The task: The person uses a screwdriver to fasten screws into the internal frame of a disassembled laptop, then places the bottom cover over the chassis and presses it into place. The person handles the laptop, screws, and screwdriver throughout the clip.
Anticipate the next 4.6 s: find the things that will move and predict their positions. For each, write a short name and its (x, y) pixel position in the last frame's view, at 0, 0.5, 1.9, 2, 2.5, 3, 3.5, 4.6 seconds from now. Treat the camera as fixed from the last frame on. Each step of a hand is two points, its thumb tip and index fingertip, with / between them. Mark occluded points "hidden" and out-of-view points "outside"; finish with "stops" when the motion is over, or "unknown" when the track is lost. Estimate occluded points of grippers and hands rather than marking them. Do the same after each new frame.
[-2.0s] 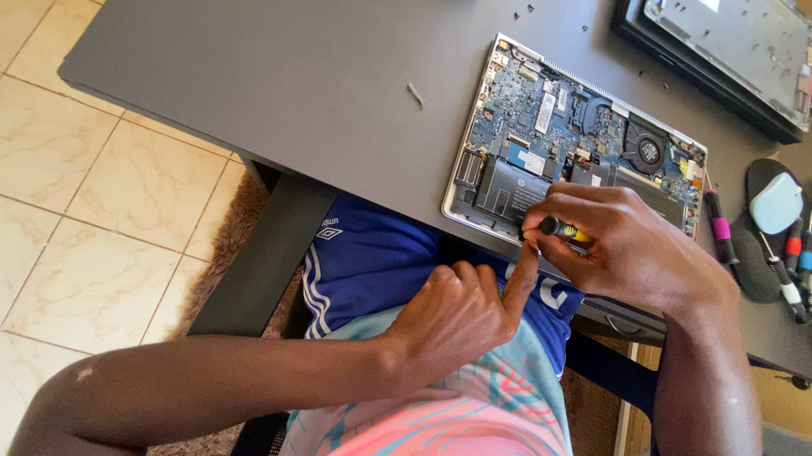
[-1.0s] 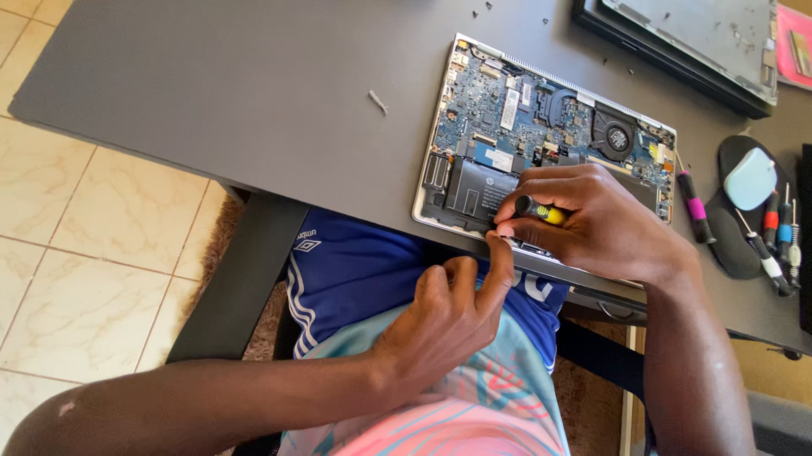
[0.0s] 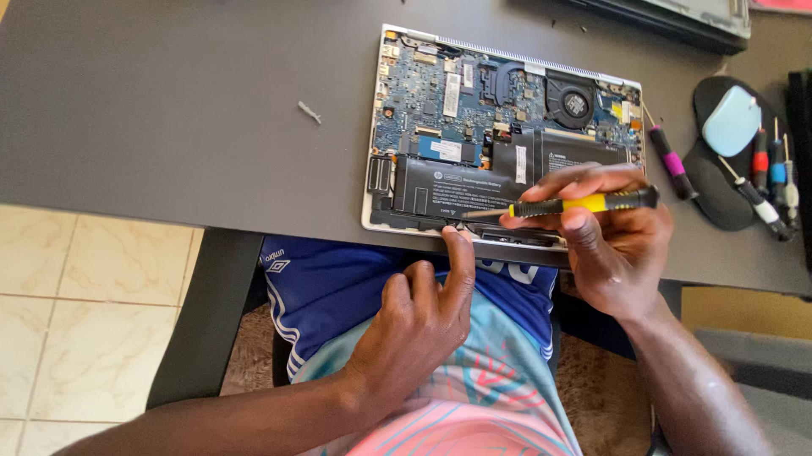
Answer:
yellow and black screwdriver: (571, 205) (557, 209) (534, 217) (525, 215) (509, 207) (499, 202) (503, 203) (505, 221)
left hand: (424, 280)/(443, 235) (427, 282)/(447, 234) (428, 286)/(443, 239) (429, 287)/(439, 245) (431, 285)/(438, 244) (434, 284)/(442, 241) (437, 289)/(452, 239) (440, 294)/(451, 242)
right hand: (575, 218)/(569, 197) (554, 221)/(553, 196) (517, 233)/(543, 162) (504, 230)/(555, 146) (495, 223)/(520, 153) (479, 217)/(505, 146) (500, 227)/(515, 150) (488, 238)/(484, 175)

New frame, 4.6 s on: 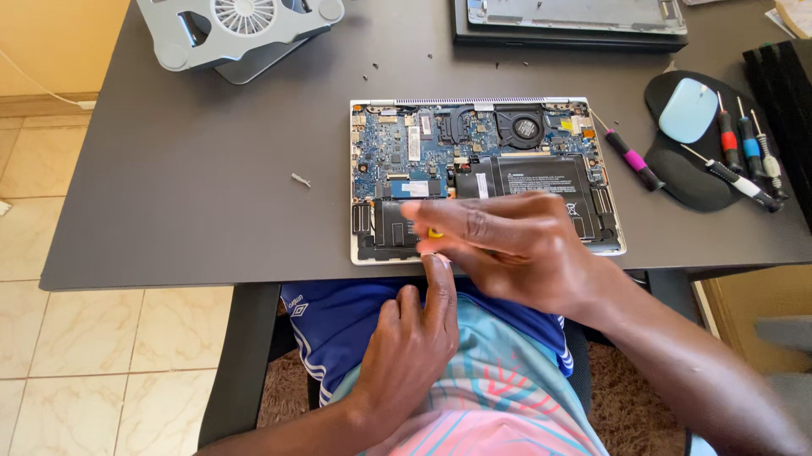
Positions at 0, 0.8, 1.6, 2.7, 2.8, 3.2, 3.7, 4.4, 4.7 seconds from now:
yellow and black screwdriver: (435, 233) (436, 227) (442, 216) (439, 227) (433, 223) (434, 224) (433, 230) (590, 152) (657, 102)
left hand: (427, 309)/(427, 262) (423, 306)/(430, 261) (425, 307)/(429, 258) (424, 307)/(427, 262) (424, 306)/(430, 260) (423, 310)/(428, 258) (417, 305)/(414, 254) (419, 301)/(413, 255) (435, 294)/(433, 251)
right hand: (431, 249)/(405, 201) (438, 247)/(423, 195) (434, 244)/(422, 182) (425, 247)/(411, 198) (444, 240)/(421, 195) (443, 238)/(414, 193) (451, 240)/(419, 209) (562, 178)/(644, 88) (630, 109)/(755, 29)

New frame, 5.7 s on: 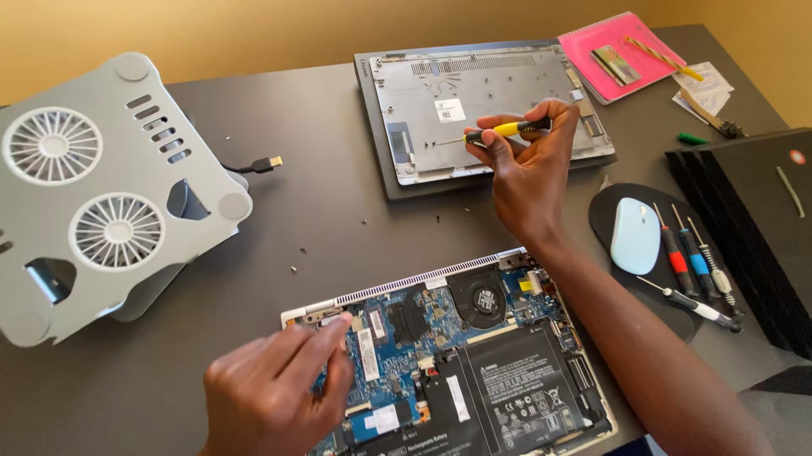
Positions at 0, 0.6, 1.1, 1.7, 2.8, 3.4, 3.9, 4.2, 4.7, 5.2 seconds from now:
yellow and black screwdriver: (500, 130) (499, 128) (499, 130) (462, 260) (391, 404) (391, 401) (393, 401) (394, 400) (393, 416) (390, 422)
tiny dark screw: (433, 144) (434, 139) (436, 142) hidden outside outside outside outside outside outside
left hand: (332, 345)/(340, 318) (343, 355)/(349, 324) (340, 357)/(346, 326) (300, 374)/(297, 369) outside outside outside stops
right hand: (490, 130)/(528, 115) (489, 126)/(524, 116) (490, 128)/(523, 116) (455, 260)/(477, 200) (395, 419)/(399, 368) (397, 415)/(400, 364) (399, 412)/(403, 361) (398, 414)/(402, 360) (395, 428)/(402, 374) (393, 436)/(401, 380)

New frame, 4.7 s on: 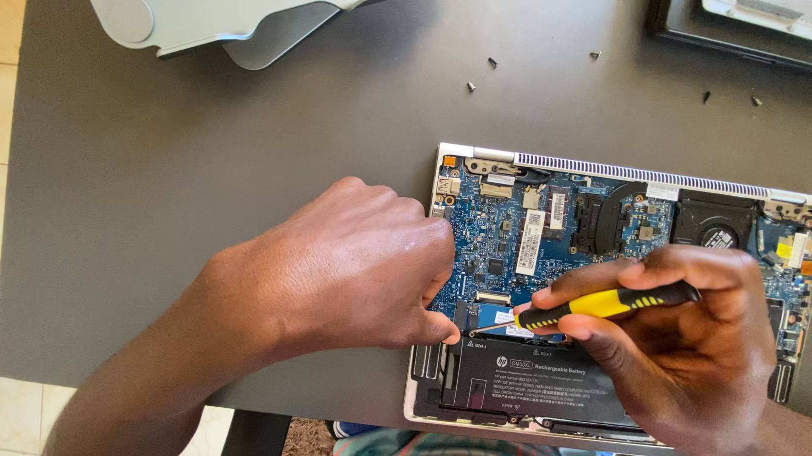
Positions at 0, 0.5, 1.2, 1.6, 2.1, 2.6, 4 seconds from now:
yellow and black screwdriver: (589, 305) (589, 312) (585, 316) (588, 318) (602, 341) (606, 346) (582, 429)
left hand: (438, 343)/(389, 308) (439, 338)/(393, 312) (457, 327)/(434, 319) (457, 331)/(424, 320) (465, 333)/(429, 315) (473, 336)/(436, 312) (473, 338)/(442, 314)
right hand: (581, 318)/(634, 265) (583, 327)/(640, 274) (572, 328)/(637, 281) (575, 332)/(640, 288) (592, 342)/(655, 291) (591, 353)/(663, 307) (568, 447)/(546, 380)

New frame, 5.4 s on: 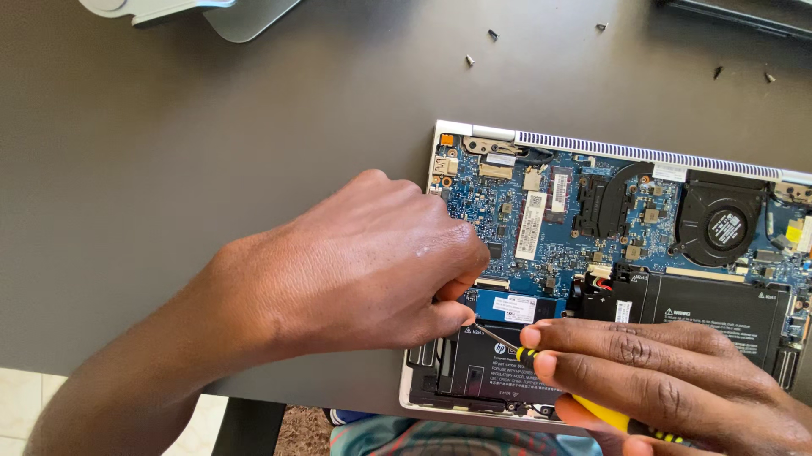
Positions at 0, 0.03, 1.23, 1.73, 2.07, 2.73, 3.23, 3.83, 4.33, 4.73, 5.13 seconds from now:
yellow and black screwdriver: (591, 404) (591, 404) (588, 393) (588, 392) (586, 391) (583, 392) (569, 386) (528, 380) (515, 385) (524, 384) (563, 372)
left hand: (457, 317)/(426, 301) (456, 316)/(425, 301) (454, 312)/(427, 296) (446, 306)/(416, 293) (440, 303)/(415, 296) (440, 300)/(415, 291) (434, 301)/(421, 299) (443, 305)/(429, 295) (445, 322)/(441, 297) (451, 323)/(435, 293) (433, 299)/(418, 273)
right hand: (594, 411)/(546, 356) (592, 409)/(546, 356) (572, 406)/(548, 392) (568, 407)/(554, 388) (568, 406)/(543, 380) (565, 405)/(558, 396) (545, 421)/(578, 384) (519, 405)/(508, 388) (504, 408)/(521, 383) (518, 415)/(501, 397) (535, 377)/(516, 323)

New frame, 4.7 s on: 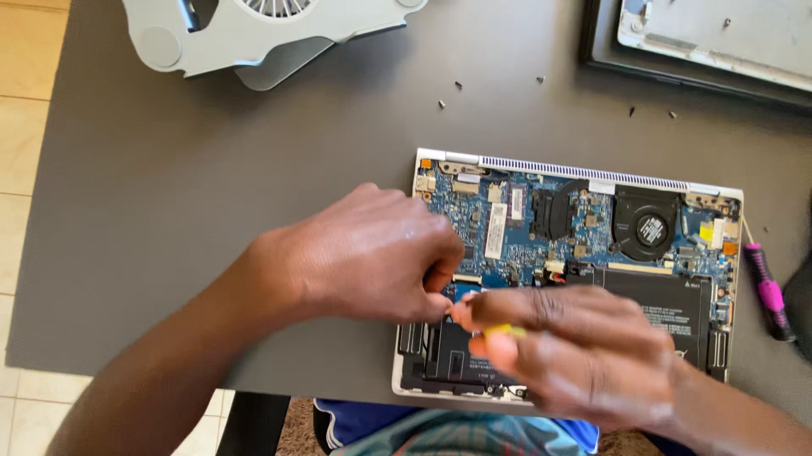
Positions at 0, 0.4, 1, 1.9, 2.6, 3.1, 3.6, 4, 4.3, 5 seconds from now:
yellow and black screwdriver: (500, 332) (531, 336) (471, 340) (501, 424) (486, 368) (490, 358) (511, 357) (482, 336) (480, 345) (470, 376)
left hand: (443, 310)/(429, 289) (428, 293)/(415, 274) (437, 315)/(413, 284) (457, 323)/(428, 294) (441, 311)/(415, 287) (441, 317)/(424, 287) (439, 315)/(426, 286) (422, 307)/(414, 287) (422, 310)/(415, 286) (423, 308)/(420, 283)
right hand: (498, 366)/(482, 331) (511, 346)/(494, 301) (470, 394)/(458, 368) (489, 425)/(502, 444) (499, 382)/(479, 334) (507, 405)/(484, 373) (506, 400)/(507, 363) (491, 344)/(493, 324) (483, 360)/(479, 356) (499, 393)/(467, 391)

